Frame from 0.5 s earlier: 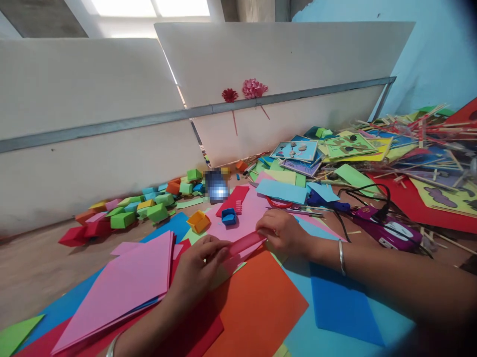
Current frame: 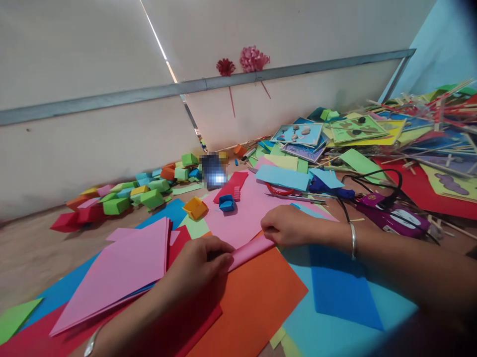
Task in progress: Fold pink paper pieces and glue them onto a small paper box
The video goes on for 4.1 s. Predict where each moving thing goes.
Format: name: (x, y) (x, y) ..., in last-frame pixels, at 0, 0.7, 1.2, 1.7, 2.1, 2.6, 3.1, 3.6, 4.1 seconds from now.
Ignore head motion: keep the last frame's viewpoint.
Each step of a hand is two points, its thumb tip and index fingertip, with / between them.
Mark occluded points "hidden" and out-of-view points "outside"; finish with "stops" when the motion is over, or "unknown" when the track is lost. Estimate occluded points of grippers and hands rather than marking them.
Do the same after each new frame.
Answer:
pink paper strip: (244, 254) (249, 263) (251, 261) (252, 262) (253, 259) (238, 232) (243, 244) (251, 258) (252, 259)
left hand: (229, 256)/(234, 259) (233, 267)/(223, 284) (240, 266)/(247, 273) (244, 269)/(245, 279) (236, 266)/(243, 256) (203, 238)/(215, 231) (228, 246)/(229, 253) (230, 266)/(231, 282) (232, 268)/(233, 282)
right hand: (271, 232)/(271, 239) (269, 240)/(273, 243) (270, 242)/(274, 241) (270, 244)/(273, 241) (278, 233)/(275, 239) (266, 201)/(264, 204) (276, 221)/(273, 228) (277, 234)/(273, 239) (279, 235)/(272, 239)

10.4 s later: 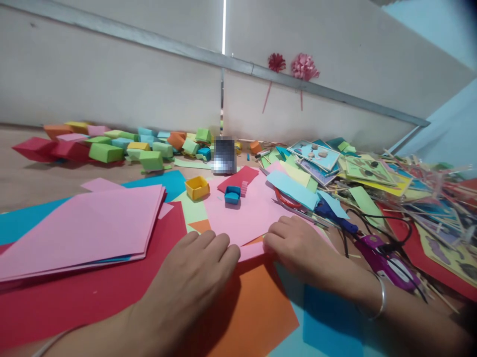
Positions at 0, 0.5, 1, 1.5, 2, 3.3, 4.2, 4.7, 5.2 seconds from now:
pink paper strip: (247, 252) (246, 247) (245, 244) (246, 246) (249, 251) (242, 276) (237, 294) (242, 275) (248, 271)
left hand: (209, 258)/(219, 274) (234, 254)/(240, 235) (222, 249)/(242, 229) (219, 252)/(238, 239) (238, 244)/(244, 246) (246, 257)/(222, 273) (247, 265)/(225, 286) (254, 263)/(226, 281) (245, 261)/(228, 282)
right hand: (271, 243)/(275, 251) (269, 242)/(267, 249) (259, 252)/(252, 230) (261, 242)/(253, 237) (264, 247)/(253, 242) (262, 249)/(262, 258) (251, 262)/(253, 269) (267, 251)/(267, 261) (272, 253)/(273, 263)

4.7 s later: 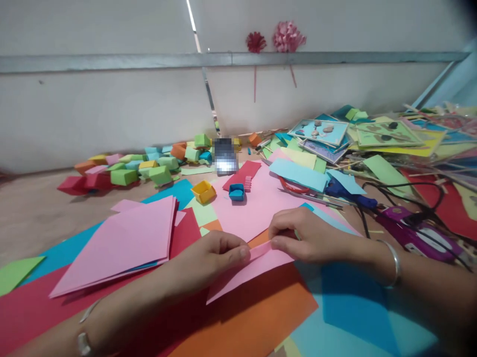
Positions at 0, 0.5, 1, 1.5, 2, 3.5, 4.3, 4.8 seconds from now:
pink paper strip: (251, 267) (259, 263) (258, 253) (259, 262) (256, 271) stops
left hand: (260, 255)/(238, 274) (253, 254)/(241, 274) (252, 242)/(242, 264) (244, 253)/(236, 270) (240, 260)/(237, 270) (223, 268)/(237, 267) (223, 273)/(226, 271) (222, 274)/(224, 275)
right hand: (275, 242)/(276, 250) (280, 242)/(282, 252) (284, 239)/(280, 249) (285, 246)/(282, 257) (283, 250)/(282, 260) (282, 251)/(281, 256) (286, 250)/(286, 252) (283, 247)/(284, 256)

